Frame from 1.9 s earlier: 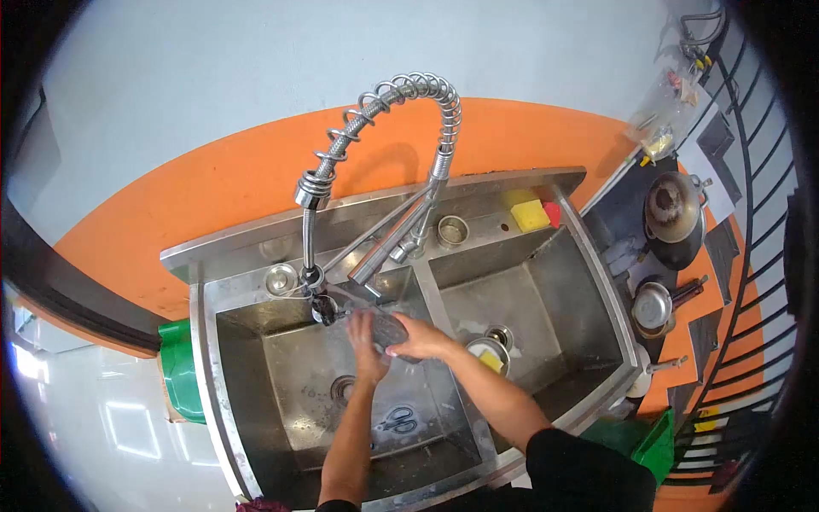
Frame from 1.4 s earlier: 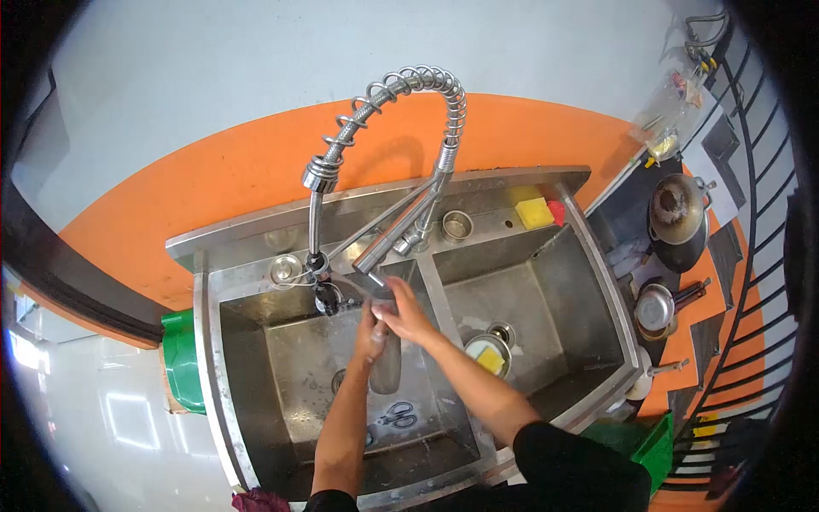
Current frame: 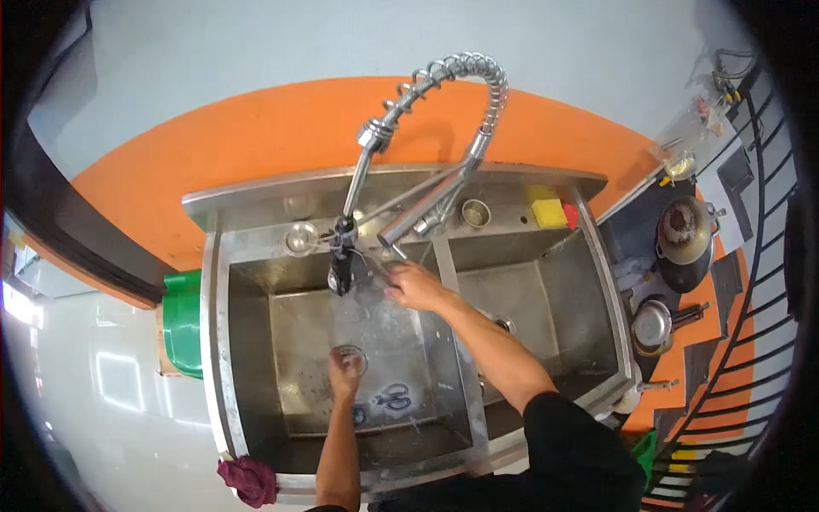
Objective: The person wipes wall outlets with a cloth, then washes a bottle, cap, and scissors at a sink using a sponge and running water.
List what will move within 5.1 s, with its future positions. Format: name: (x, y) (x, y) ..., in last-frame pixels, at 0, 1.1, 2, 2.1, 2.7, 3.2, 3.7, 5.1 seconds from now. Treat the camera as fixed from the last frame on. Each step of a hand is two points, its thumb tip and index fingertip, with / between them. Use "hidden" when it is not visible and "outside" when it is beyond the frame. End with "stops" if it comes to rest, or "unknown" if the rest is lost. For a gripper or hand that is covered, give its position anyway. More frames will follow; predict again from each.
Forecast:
translucent gray plastic bottle: (370, 282) (351, 318) (404, 320) (397, 319) (391, 296) (400, 321) (365, 270) (369, 321)
left hand: (361, 353)/(336, 342) (305, 395)/(304, 391) (395, 239)/(400, 239) (393, 241)/(394, 239) (378, 232)/(379, 234) (382, 225)/(392, 224) (346, 337)/(347, 336) (281, 430)/(286, 429)
right hand: (385, 279)/(391, 271) (369, 272)/(368, 279) (393, 308)/(402, 305) (385, 304)/(392, 298) (388, 264)/(396, 259) (391, 303)/(398, 295) (380, 292)/(387, 279) (401, 297)/(392, 299)

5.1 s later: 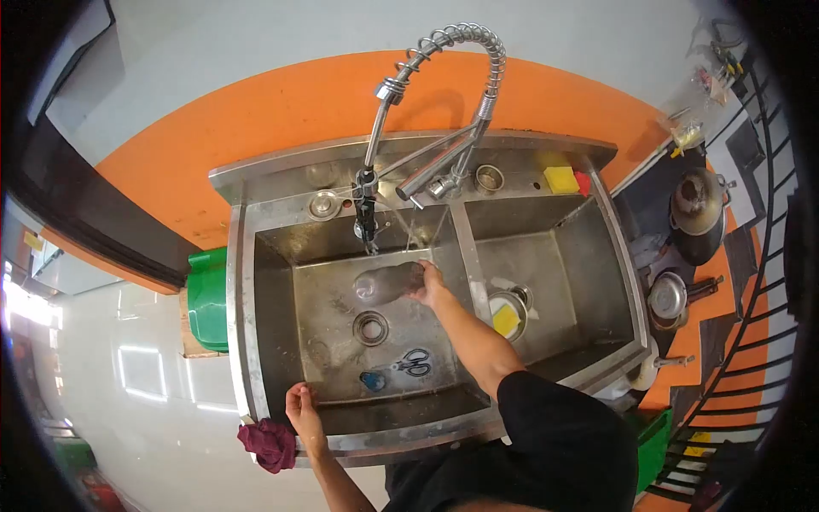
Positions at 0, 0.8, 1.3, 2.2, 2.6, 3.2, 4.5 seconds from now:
translucent gray plastic bottle: (389, 283) (401, 233) (370, 236) (390, 229) (400, 206) (382, 274) (402, 239)
left hand: (303, 387)/(307, 386) (297, 390)/(302, 390) (292, 391)/(297, 391) (293, 390)/(297, 390) (286, 397)/(290, 397) (298, 370)/(303, 368) (298, 379)/(302, 377)
right hand: (419, 259)/(411, 262) (381, 224)/(397, 218) (381, 185)/(381, 194) (404, 241)/(407, 228) (395, 233)/(400, 227) (425, 239)/(418, 248) (401, 229)/(407, 219)

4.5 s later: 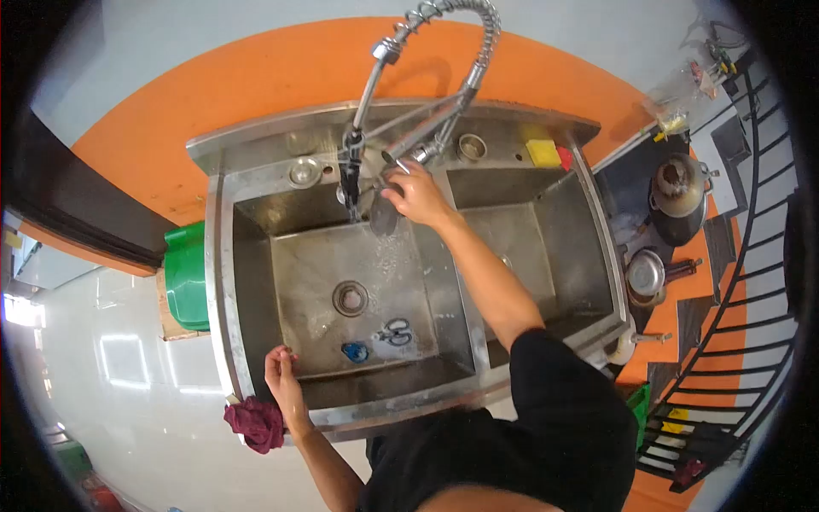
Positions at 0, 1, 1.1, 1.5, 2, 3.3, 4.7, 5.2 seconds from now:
translucent gray plastic bottle: (385, 205) (353, 314) (351, 331) (361, 358) (342, 375) (341, 368) (330, 374) (322, 385)
black-handled kitchen scissors: (390, 333) (390, 333) (390, 333) (382, 339) (389, 223) (385, 222) (380, 166) (412, 210)
left hand: (282, 353)/(286, 350) (362, 323)/(342, 295) (357, 341)/(342, 312) (360, 375)/(346, 345) (356, 388)/(325, 356) (357, 383)/(322, 355) (348, 394)/(311, 364) (340, 406)/(303, 381)
right hand: (385, 195)/(390, 185) (362, 265)/(366, 272) (372, 283)/(373, 281) (391, 344)/(388, 332) (383, 235)/(384, 231) (383, 230)/(379, 219) (388, 177)/(381, 161) (413, 216)/(412, 201)

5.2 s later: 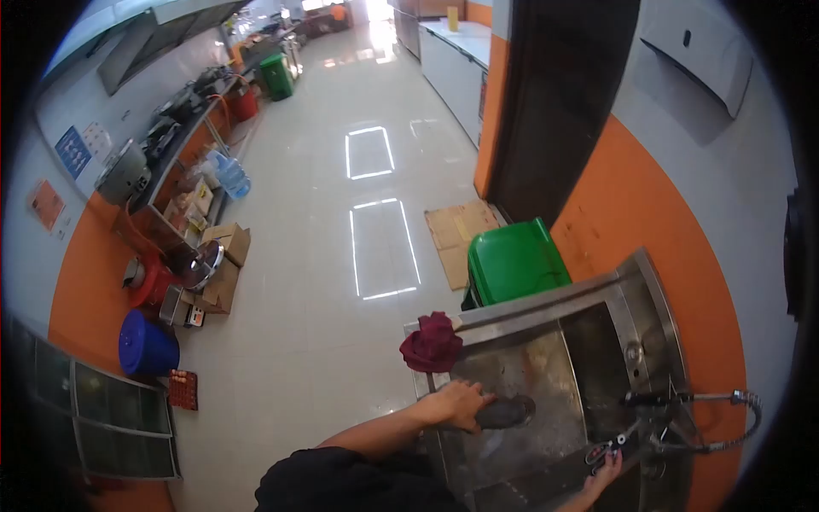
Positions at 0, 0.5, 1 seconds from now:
translucent gray plastic bottle: (494, 413) (474, 416) (477, 413)
black-handled kitchen scissors: (612, 447) (614, 432) (644, 417)
right hand: (609, 449)/(618, 444) (608, 441)/(618, 436) (646, 417)/(651, 414)

